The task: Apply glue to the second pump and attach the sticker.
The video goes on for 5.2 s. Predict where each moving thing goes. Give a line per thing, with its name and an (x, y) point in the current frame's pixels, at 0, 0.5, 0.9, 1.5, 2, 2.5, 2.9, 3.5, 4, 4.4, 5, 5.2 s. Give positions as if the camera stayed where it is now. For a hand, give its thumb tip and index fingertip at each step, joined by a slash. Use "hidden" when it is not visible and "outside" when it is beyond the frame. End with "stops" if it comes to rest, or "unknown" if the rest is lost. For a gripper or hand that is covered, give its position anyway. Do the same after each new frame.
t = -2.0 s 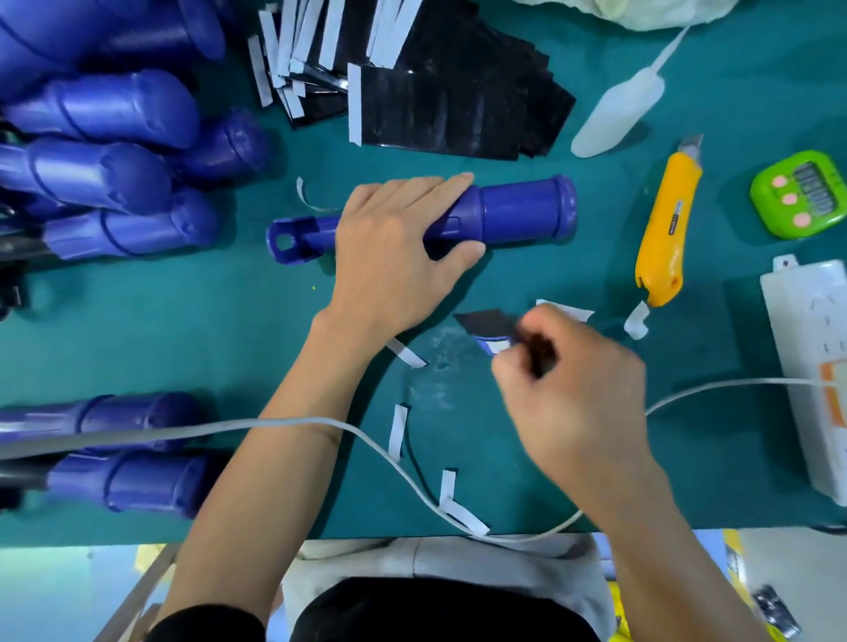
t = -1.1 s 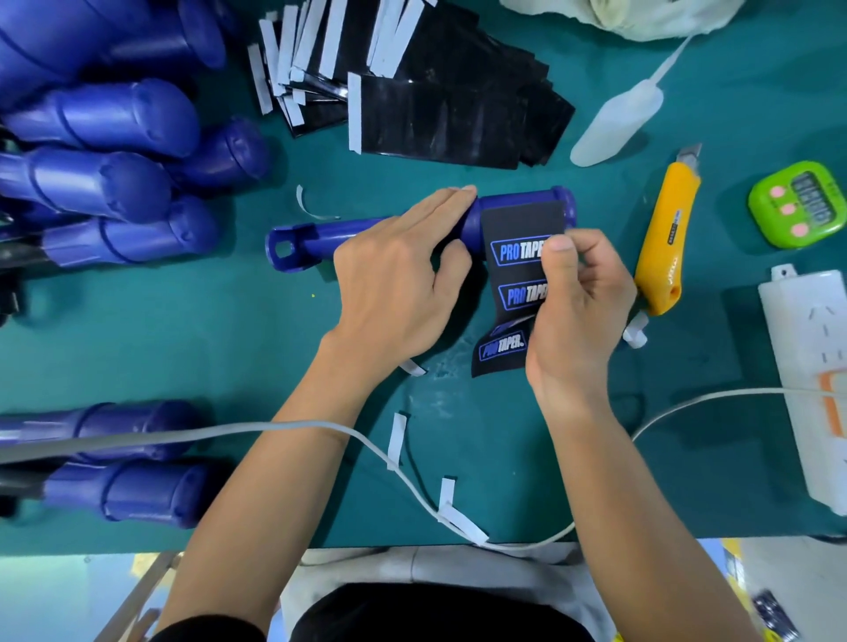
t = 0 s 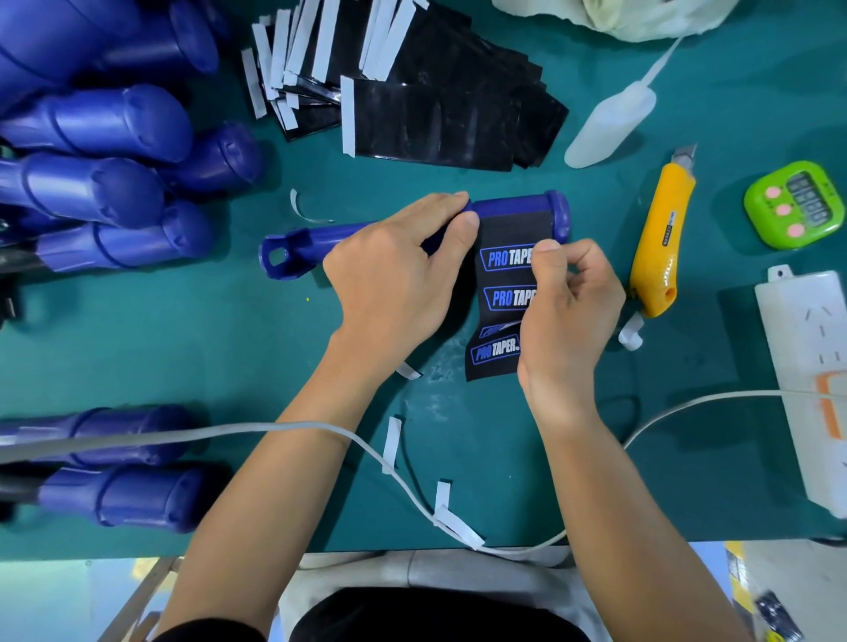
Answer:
blue plastic pump: (421, 236) (426, 229) (432, 232) (434, 235) (435, 235) (434, 235) (435, 237) (433, 237) (416, 229) (412, 227) (405, 224) (403, 225)
black ProTaper sticker: (511, 295) (514, 295) (522, 300) (525, 298) (526, 297) (525, 297) (526, 298) (520, 300) (505, 298) (501, 298) stops
left hand: (459, 203)/(457, 192) (459, 241)/(465, 188) (473, 245)/(468, 192) (478, 248)/(471, 196) (475, 249)/(468, 197) (474, 248)/(469, 199) (474, 248)/(469, 199) (473, 251)/(466, 199) (457, 204)/(444, 189) (469, 198)/(445, 185) (464, 196)/(447, 188) (457, 198)/(446, 191)
right hand: (547, 237)/(537, 271) (554, 242)/(551, 265) (558, 244)/(559, 268) (565, 245)/(561, 266) (566, 241)/(564, 267) (565, 243)/(562, 269) (564, 243)/(558, 275) (597, 202)/(580, 187) (543, 188)/(537, 177) (536, 196)/(539, 177) (518, 205)/(535, 188) (530, 207)/(539, 184)

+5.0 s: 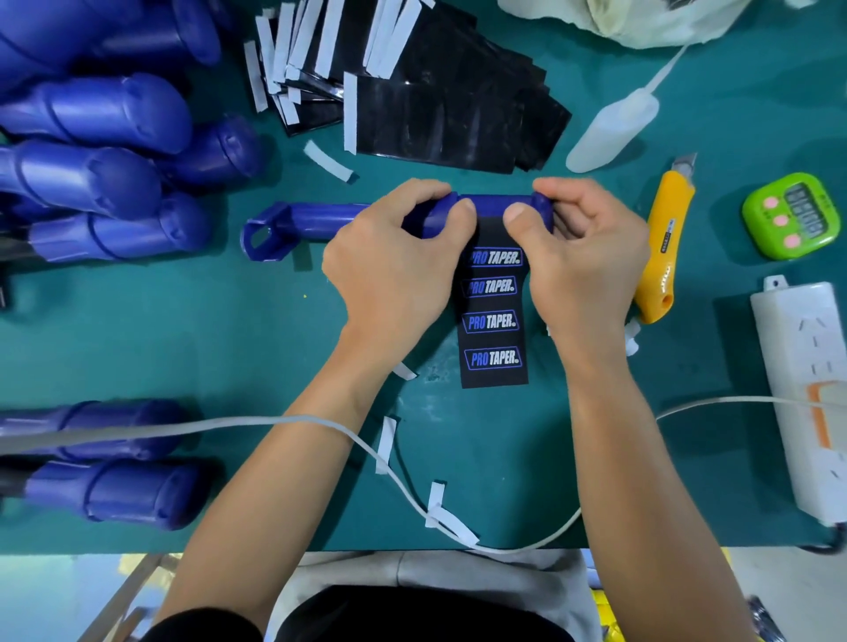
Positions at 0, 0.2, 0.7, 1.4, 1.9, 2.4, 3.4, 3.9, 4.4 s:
black ProTaper sticker: (492, 300) (492, 302) (488, 300) (489, 301) (487, 298) (486, 276) (515, 231) (513, 237) (528, 235)
left hand: (464, 195)/(448, 187) (457, 197)/(447, 190) (430, 208)/(437, 192) (458, 203)/(445, 185) (460, 214)/(445, 180) (434, 233)/(414, 183) (453, 230)/(416, 176) (449, 231)/(414, 177) (471, 243)/(433, 201)
right hand: (518, 206)/(535, 190) (530, 208)/(539, 187) (546, 202)/(530, 189) (530, 217)/(533, 186) (526, 213)/(519, 187) (511, 237)/(538, 157) (510, 265)/(510, 239) (504, 277)/(499, 243) (516, 257)/(517, 223)

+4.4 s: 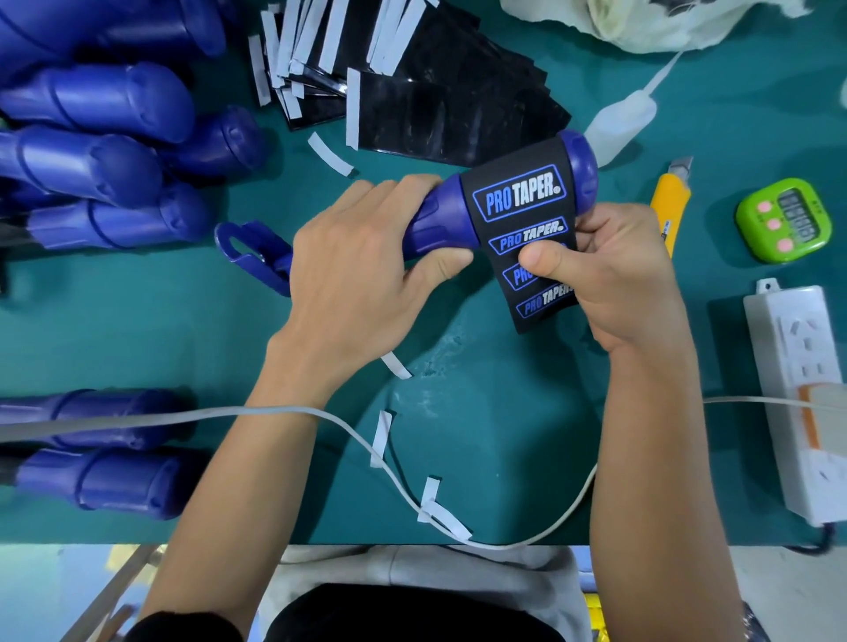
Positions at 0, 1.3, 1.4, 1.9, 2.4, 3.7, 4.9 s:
blue plastic pump: (413, 222) (497, 218) (477, 239) (527, 225) (526, 228) stops
black ProTaper sticker: (527, 232) (457, 124) (414, 184) (419, 215) (424, 214) (419, 229) (421, 229)
left hand: (471, 238)/(433, 196) (433, 213)/(456, 185) (411, 249)/(402, 121) (418, 263)/(398, 200) (414, 250)/(396, 198) (410, 250)/(398, 216) (409, 251)/(396, 247)
right hand: (515, 253)/(516, 219) (466, 126)/(455, 159) (408, 195)/(411, 181) (451, 275)/(459, 189) (444, 260)/(468, 205) (448, 239)/(449, 241) (454, 243)/(458, 248)

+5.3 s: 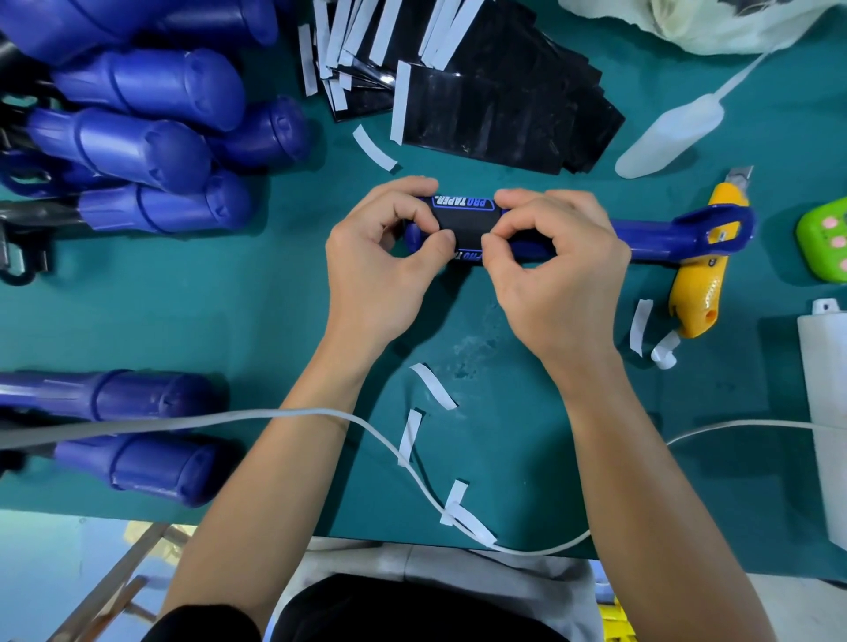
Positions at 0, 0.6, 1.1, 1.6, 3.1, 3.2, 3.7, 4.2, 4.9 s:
blue plastic pump: (577, 237) (576, 237) (576, 238) (572, 243) (576, 247) (575, 249) (523, 273) (516, 278) (577, 237)
black ProTaper sticker: (464, 226) (464, 227) (464, 226) (462, 231) (464, 232) (465, 232) (481, 220) (460, 217) (470, 217)
left hand: (441, 240)/(434, 236) (434, 238)/(432, 233) (430, 235)/(434, 232) (431, 254)/(425, 212) (439, 243)/(462, 205) (440, 246)/(464, 208) (493, 253)/(477, 200) (466, 239)/(463, 227) (455, 265)/(436, 193)
right hand: (496, 239)/(501, 243) (496, 242)/(499, 245) (498, 235)/(499, 237) (495, 241)/(503, 225) (477, 226)/(485, 203) (473, 239)/(488, 204) (540, 193)/(495, 237) (509, 191)/(467, 255) (538, 265)/(501, 188)

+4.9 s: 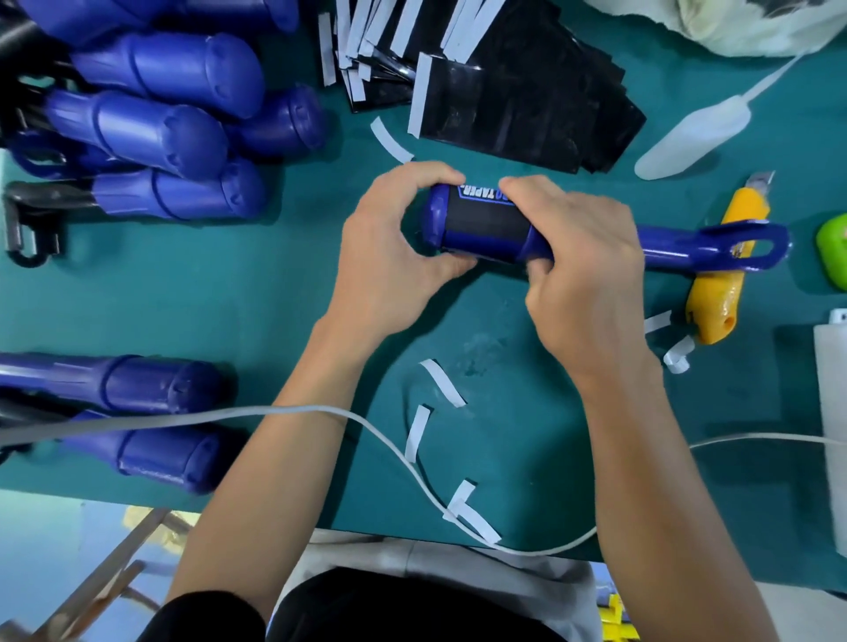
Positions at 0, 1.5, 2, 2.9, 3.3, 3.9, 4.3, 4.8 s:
black ProTaper sticker: (487, 214) (490, 227) stops
left hand: (470, 262)/(454, 189) (467, 231)/(465, 197) (465, 232)/(465, 190) (490, 261)/(487, 192) (488, 255)/(488, 194) (498, 257)/(484, 195) (490, 245)/(487, 198) (488, 247)/(489, 199)
right hand: (554, 265)/(520, 185) (518, 232)/(530, 242) (518, 232)/(527, 241) (524, 231)/(534, 242) (550, 250)/(539, 229) (525, 241)/(527, 248) (523, 247)/(528, 254) (519, 243)/(527, 246)

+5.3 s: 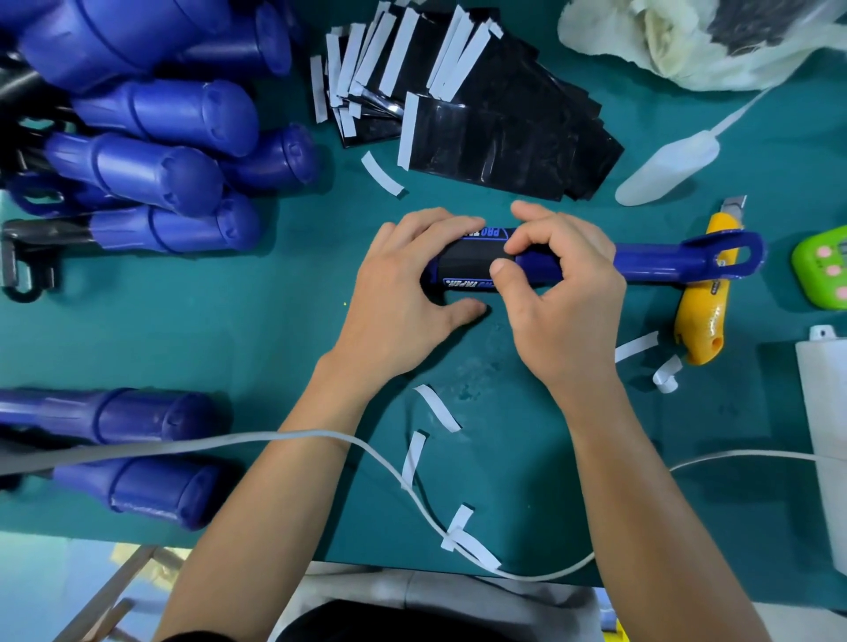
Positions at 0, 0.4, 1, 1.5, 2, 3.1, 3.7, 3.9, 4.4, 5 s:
translucent white glue bottle: (668, 168) (668, 168) (670, 155) (616, 234) (642, 224) (652, 216) (584, 269) (578, 270) (567, 272) (566, 271)
right hand: (508, 263)/(516, 255) (629, 231)/(637, 216) (677, 164)/(697, 144) (592, 257)/(621, 215) (617, 251)/(629, 216) (605, 208)/(580, 256) (540, 255)/(540, 277) (536, 253)/(537, 279) (528, 254)/(527, 277) (530, 255)/(531, 275)

